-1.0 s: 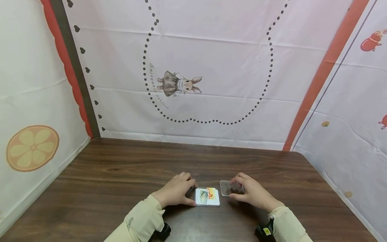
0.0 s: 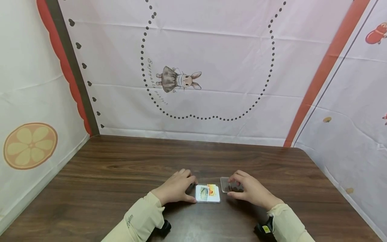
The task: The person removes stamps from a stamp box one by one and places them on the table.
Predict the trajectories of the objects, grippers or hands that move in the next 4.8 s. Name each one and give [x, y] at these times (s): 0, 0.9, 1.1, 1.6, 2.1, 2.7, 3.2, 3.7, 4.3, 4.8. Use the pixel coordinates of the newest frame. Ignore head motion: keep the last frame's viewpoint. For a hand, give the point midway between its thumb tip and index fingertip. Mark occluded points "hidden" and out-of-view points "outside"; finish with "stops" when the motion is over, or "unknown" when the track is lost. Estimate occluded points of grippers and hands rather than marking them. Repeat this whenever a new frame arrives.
right hand: [226, 190] [224, 190] [223, 190] [221, 191] [220, 192] [219, 192] [219, 192] [218, 192] stops

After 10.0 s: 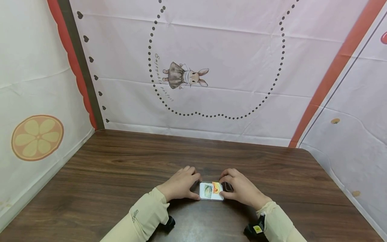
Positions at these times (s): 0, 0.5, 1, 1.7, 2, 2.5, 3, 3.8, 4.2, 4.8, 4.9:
right hand: [217, 190] [219, 189] [219, 189] [219, 190] [219, 190] [219, 191] [220, 191] [223, 193] stops

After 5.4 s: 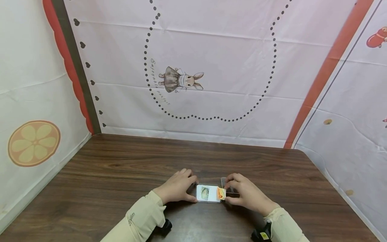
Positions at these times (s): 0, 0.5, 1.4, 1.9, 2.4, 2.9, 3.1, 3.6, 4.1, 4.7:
orange and yellow stamp: [221, 194] [222, 195] [224, 195] [225, 197] [226, 199] stops
right hand: [223, 196] [224, 196] [225, 198] [226, 199] [228, 201] stops

